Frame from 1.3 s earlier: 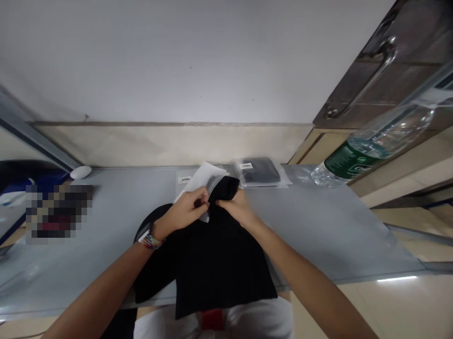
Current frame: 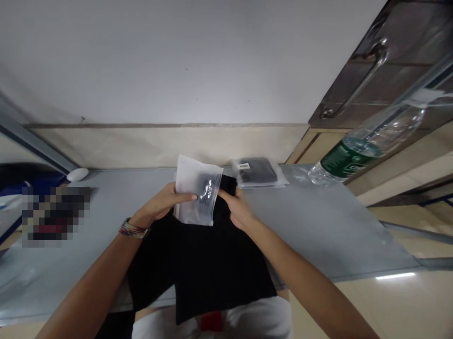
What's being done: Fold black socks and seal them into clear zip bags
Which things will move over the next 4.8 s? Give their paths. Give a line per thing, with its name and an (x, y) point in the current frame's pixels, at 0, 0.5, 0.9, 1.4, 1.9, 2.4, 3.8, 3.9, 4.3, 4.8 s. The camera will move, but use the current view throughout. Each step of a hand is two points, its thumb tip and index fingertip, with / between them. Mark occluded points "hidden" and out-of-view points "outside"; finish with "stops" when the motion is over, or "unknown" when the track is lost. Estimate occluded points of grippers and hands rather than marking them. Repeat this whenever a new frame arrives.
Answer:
folded black garment: (215, 195) (212, 197) (209, 198) (210, 197) (209, 204) (208, 195) (194, 196) (194, 200) (203, 193) (204, 186)
clear zip bag: (197, 191) (203, 198) (207, 200) (207, 199) (209, 205) (208, 197) (190, 197) (191, 201) (202, 193) (204, 186)
left hand: (200, 196)/(202, 187) (207, 199)/(208, 190) (212, 205)/(213, 194) (208, 194)/(210, 189) (213, 199)/(215, 192) (207, 192)/(210, 189) (190, 179)/(194, 178) (193, 181)/(197, 179) (196, 186)/(196, 172) (205, 200)/(207, 201)
right hand: (213, 187)/(216, 182) (209, 190)/(212, 187) (205, 197)/(211, 192) (220, 180)/(217, 185) (210, 190)/(210, 195) (215, 193)/(215, 194) (214, 207)/(201, 203) (210, 214)/(193, 212) (205, 212)/(192, 216) (211, 200)/(204, 200)

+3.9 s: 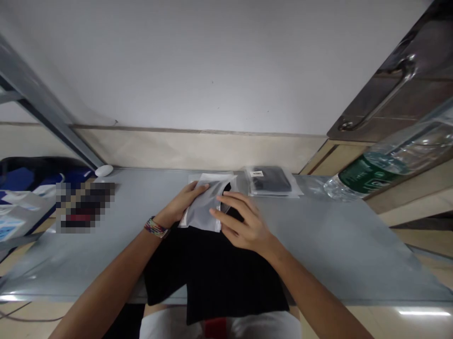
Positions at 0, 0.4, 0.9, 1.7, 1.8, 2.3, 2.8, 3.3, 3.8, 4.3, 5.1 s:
folded black garment: (210, 202) (218, 197) (219, 190) (221, 189) (219, 189) (213, 187) (218, 195) (223, 188) (218, 197) (269, 177) (271, 178)
clear zip bag: (207, 203) (217, 197) (219, 190) (221, 191) (219, 189) (214, 187) (219, 193) (223, 191) (219, 199) (269, 177) (271, 178)
left hand: (209, 184)/(212, 183) (212, 189)/(212, 176) (220, 204)/(222, 205) (210, 197)/(217, 199) (205, 192)/(211, 194) (194, 179)/(196, 180) (214, 198)/(212, 184) (202, 194)/(215, 191) (202, 195)/(210, 199) (205, 197)/(207, 192) (203, 195)/(204, 198)
right hand: (225, 217)/(210, 214) (219, 215)/(207, 218) (225, 204)/(219, 203) (233, 194)/(225, 193) (236, 191)/(228, 190) (240, 188)/(235, 187) (246, 192)/(235, 184) (254, 192)/(239, 185) (243, 199)/(223, 188) (285, 188)/(270, 173) (271, 187)/(269, 175)

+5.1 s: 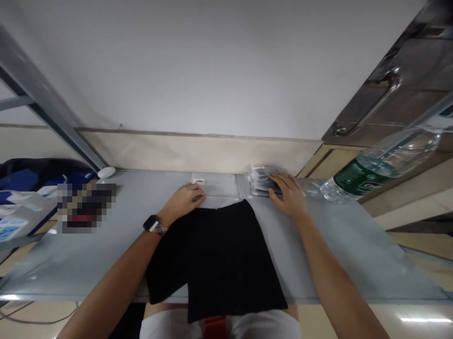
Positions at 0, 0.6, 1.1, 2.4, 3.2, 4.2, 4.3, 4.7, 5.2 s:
black shorts-like garment: (218, 258) (218, 258) (216, 256) (223, 260) (226, 265) (224, 261) (224, 262) (225, 237) (223, 227)
left hand: (204, 196)/(205, 199) (194, 192)/(191, 194) (169, 239)/(158, 236) (193, 284)/(212, 279) (219, 300)/(221, 247) (174, 291)/(206, 284) (177, 290)/(205, 287) (192, 236)/(197, 236) (195, 214)/(193, 206)
right hand: (270, 188)/(268, 178) (226, 225)/(218, 222) (226, 224)/(219, 221) (214, 203)/(206, 208) (208, 226)/(198, 211) (277, 303)/(254, 289) (280, 303)/(258, 297) (264, 236)/(259, 230) (248, 210)/(249, 205)

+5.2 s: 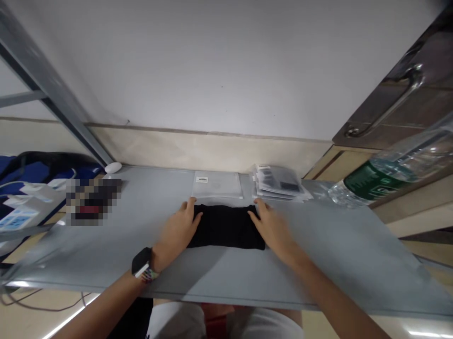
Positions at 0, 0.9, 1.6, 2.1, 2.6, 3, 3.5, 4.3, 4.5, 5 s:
black shorts-like garment: (226, 227) (227, 224) (230, 232) (230, 231) (211, 240) (204, 243) (207, 240) (216, 220) (224, 211) (224, 189)
left hand: (198, 212)/(196, 204) (197, 218)/(199, 213) (220, 249)/(232, 231) (213, 253)/(226, 241) (218, 264)/(221, 237) (183, 230)/(193, 230) (198, 224)/(203, 211) (207, 213)/(210, 214) (221, 207)/(221, 202) (222, 190)/(214, 181)
right hand: (252, 211)/(253, 205) (258, 222)/(255, 221) (252, 226)/(250, 209) (246, 213)/(246, 209) (199, 226)/(202, 213) (199, 223)/(194, 217) (215, 225)/(206, 226) (226, 209)/(228, 202) (233, 185)/(226, 188) (230, 191)/(229, 185)

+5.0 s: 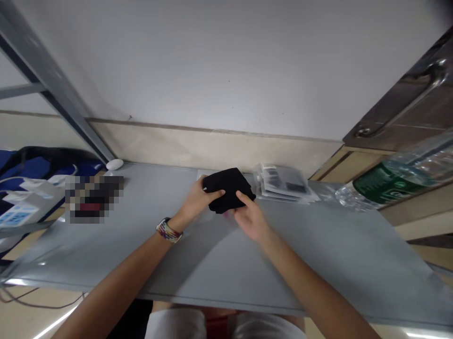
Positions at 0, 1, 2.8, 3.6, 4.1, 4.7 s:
black shorts-like garment: (229, 188) (231, 204) (225, 194) (225, 202) (220, 194) (225, 215)
clear zip bag: (205, 175) (223, 181) (223, 199) (226, 206) (221, 198) (227, 220)
left hand: (226, 190)/(218, 180) (213, 193)/(214, 196) (234, 219)/(234, 222) (227, 195)/(224, 194) (223, 192)/(221, 192) (220, 191)/(217, 182)
right hand: (235, 191)/(233, 185) (234, 201)/(234, 195) (226, 201)/(228, 204) unknown

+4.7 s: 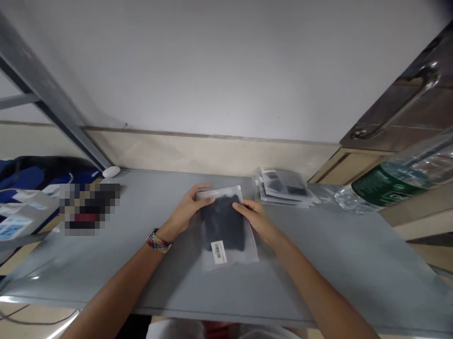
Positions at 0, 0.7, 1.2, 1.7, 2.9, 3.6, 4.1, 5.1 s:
black shorts-like garment: (223, 223) (226, 265) (223, 248) (209, 216) (218, 209) (227, 216) (286, 177) (286, 181)
clear zip bag: (226, 229) (229, 272) (226, 253) (211, 219) (218, 208) (230, 221) (289, 179) (286, 183)
left hand: (217, 198)/(214, 189) (228, 216)/(222, 225) (219, 202)/(213, 212) (196, 183)/(190, 194) (209, 192)/(207, 197) (214, 219)/(217, 211) (200, 188)/(202, 187) (200, 191)/(200, 190)
right hand: (232, 203)/(230, 210) (224, 211)/(228, 220) (227, 215)/(235, 222) (241, 215)/(249, 222) (241, 199)/(242, 205) (243, 209)/(242, 207) (289, 180)/(294, 179) (308, 184)/(314, 203)

